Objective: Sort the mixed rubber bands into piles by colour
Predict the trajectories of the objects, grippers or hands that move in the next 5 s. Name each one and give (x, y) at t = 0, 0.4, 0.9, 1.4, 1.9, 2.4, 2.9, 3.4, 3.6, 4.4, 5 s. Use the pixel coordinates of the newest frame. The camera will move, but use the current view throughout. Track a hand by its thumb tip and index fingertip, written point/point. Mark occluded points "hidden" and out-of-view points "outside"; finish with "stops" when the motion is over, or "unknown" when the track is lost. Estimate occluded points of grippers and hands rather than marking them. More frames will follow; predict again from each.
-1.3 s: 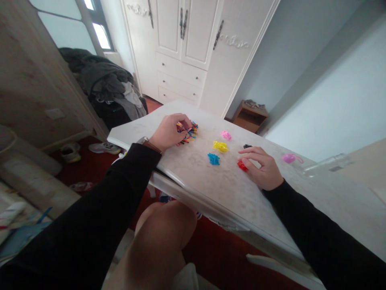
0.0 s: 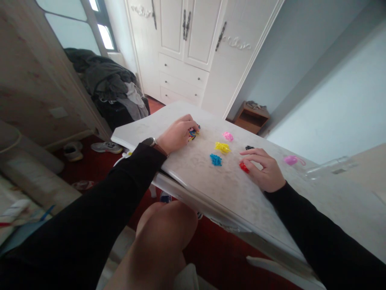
black rubber band: hidden hidden hidden hidden (251, 151) (258, 151) (259, 151) (264, 144) (261, 150) (257, 151) hidden
pink rubber band: hidden hidden (198, 133) (246, 151) (251, 149) (232, 122) (228, 137) (228, 136) (228, 135) (227, 135) hidden
left hand: (187, 132)/(199, 133) (194, 133)/(199, 132) (199, 134)/(201, 132) (243, 153)/(249, 142) (250, 155)/(262, 143) (232, 126)/(230, 119) (225, 139)/(227, 136) (224, 137)/(226, 135) (224, 137)/(227, 135) (223, 136)/(226, 135) (178, 116)/(180, 114)
right hand: (245, 160)/(240, 164) (244, 161)/(240, 164) (246, 159)/(241, 160) (244, 160)/(244, 153) (254, 152)/(251, 156) (261, 148)/(260, 152) (261, 148)/(261, 151) (267, 145)/(269, 147) (264, 149)/(265, 149) (260, 151)/(261, 150) (258, 151)/(259, 151)

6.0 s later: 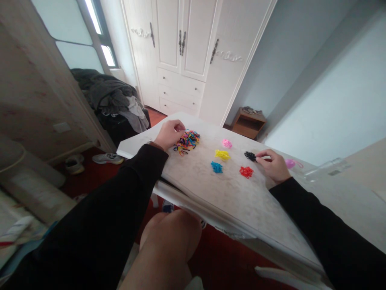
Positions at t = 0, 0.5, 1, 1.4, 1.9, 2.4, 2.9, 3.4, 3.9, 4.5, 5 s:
left hand: (183, 133)/(184, 132) (185, 129)/(187, 131) (183, 131)/(186, 130) (186, 137)/(187, 135) (183, 134)/(183, 133) (183, 135)/(184, 132) (187, 135)/(184, 129) (189, 138)/(185, 134) (189, 137)/(185, 133) (186, 136)/(185, 132) (186, 134)/(184, 129)

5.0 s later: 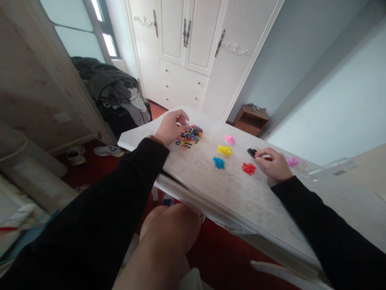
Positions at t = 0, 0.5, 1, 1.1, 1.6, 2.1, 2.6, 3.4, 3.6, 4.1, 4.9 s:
pink rubber band: (188, 124) (188, 128) (188, 125) (188, 125) (192, 126) (226, 139) (229, 141) (234, 154) (236, 155) hidden hidden
blue rubber band: hidden hidden hidden hidden hidden (225, 142) (228, 146) (234, 155) (233, 153) (223, 165) (224, 165)
left hand: (188, 128)/(187, 122) (192, 133)/(187, 128) (189, 130)/(187, 123) (190, 130)/(186, 123) (193, 128)/(189, 123) (227, 144)/(224, 137) (231, 146)/(226, 140) (237, 158)/(231, 151) (236, 158)/(231, 152) (227, 163)/(229, 166) (227, 159)/(228, 162)
right hand: (256, 157)/(256, 157) (256, 157)/(255, 157) (256, 157)/(255, 157) (256, 157)/(255, 157) (255, 156)/(255, 157) (255, 156)/(254, 157) (256, 156)/(255, 156) (241, 170)/(233, 158) (245, 166)/(236, 157) (252, 160)/(245, 156) (251, 160)/(245, 158)

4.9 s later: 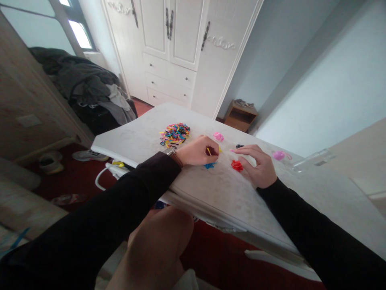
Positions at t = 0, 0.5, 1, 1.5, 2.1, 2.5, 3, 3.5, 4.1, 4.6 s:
pink rubber band: hidden hidden hidden (224, 157) hidden hidden hidden (217, 135) (215, 132) hidden
blue rubber band: (213, 164) (214, 164) (210, 176) (210, 176) (207, 175) (204, 175) stops
yellow rubber band: (209, 151) (213, 150) (217, 150) (209, 149) (219, 151) (219, 150) (219, 149) hidden hidden hidden
left hand: (215, 158)/(216, 161) (217, 160)/(217, 161) (215, 151)/(216, 154) (222, 157)/(221, 158) (217, 151)/(216, 153) (218, 152)/(216, 154) (216, 151)/(215, 153) (215, 135)/(215, 136) (214, 132)/(213, 131) (176, 115)/(177, 117)
right hand: (240, 157)/(233, 155) (239, 157)/(233, 155) (239, 158)/(233, 155) (230, 168)/(222, 158) (220, 192)/(209, 183) (217, 192)/(205, 178) (213, 192)/(202, 177) (216, 191)/(208, 182) (219, 187)/(210, 180) (225, 179)/(217, 176)

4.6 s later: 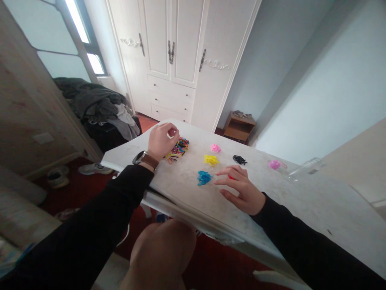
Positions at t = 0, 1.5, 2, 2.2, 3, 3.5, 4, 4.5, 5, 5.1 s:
left hand: (176, 131)/(176, 133) (178, 142)/(177, 144) (177, 140)/(177, 141) (177, 141)/(177, 141) (178, 144)/(179, 142) (177, 142)/(177, 143) (175, 138)/(176, 139) (180, 142)/(179, 141) (179, 141)/(179, 139) (179, 140)/(180, 137)
right hand: (221, 189)/(214, 186) (221, 189)/(215, 188) (221, 190)/(215, 189) (221, 189)/(215, 189) (221, 191)/(215, 191) (221, 191)/(215, 192) stops

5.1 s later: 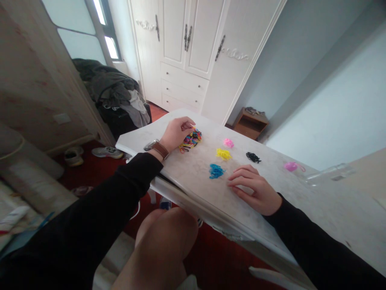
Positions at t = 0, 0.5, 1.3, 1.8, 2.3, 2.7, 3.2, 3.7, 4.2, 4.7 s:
yellow rubber band: (194, 127) (196, 130) (235, 157) (234, 155) (236, 157) (226, 144) (225, 148) (230, 156) (233, 156) (237, 156)
left hand: (193, 130)/(195, 127) (196, 131)/(195, 132) (240, 158)/(234, 152) (239, 155)/(232, 149) (236, 160)/(235, 156) (225, 143)/(225, 145) (225, 148)/(229, 150) (231, 154)/(232, 159) (234, 157)/(232, 161) (235, 155)/(235, 160)
right hand: (234, 187)/(228, 189) (234, 187)/(228, 189) (235, 179)/(230, 162) (238, 176)/(234, 162) (237, 177)/(235, 162) (239, 176)/(235, 164) (239, 176)/(235, 169) (238, 177)/(233, 162) (236, 178)/(231, 159) (238, 176)/(235, 157)

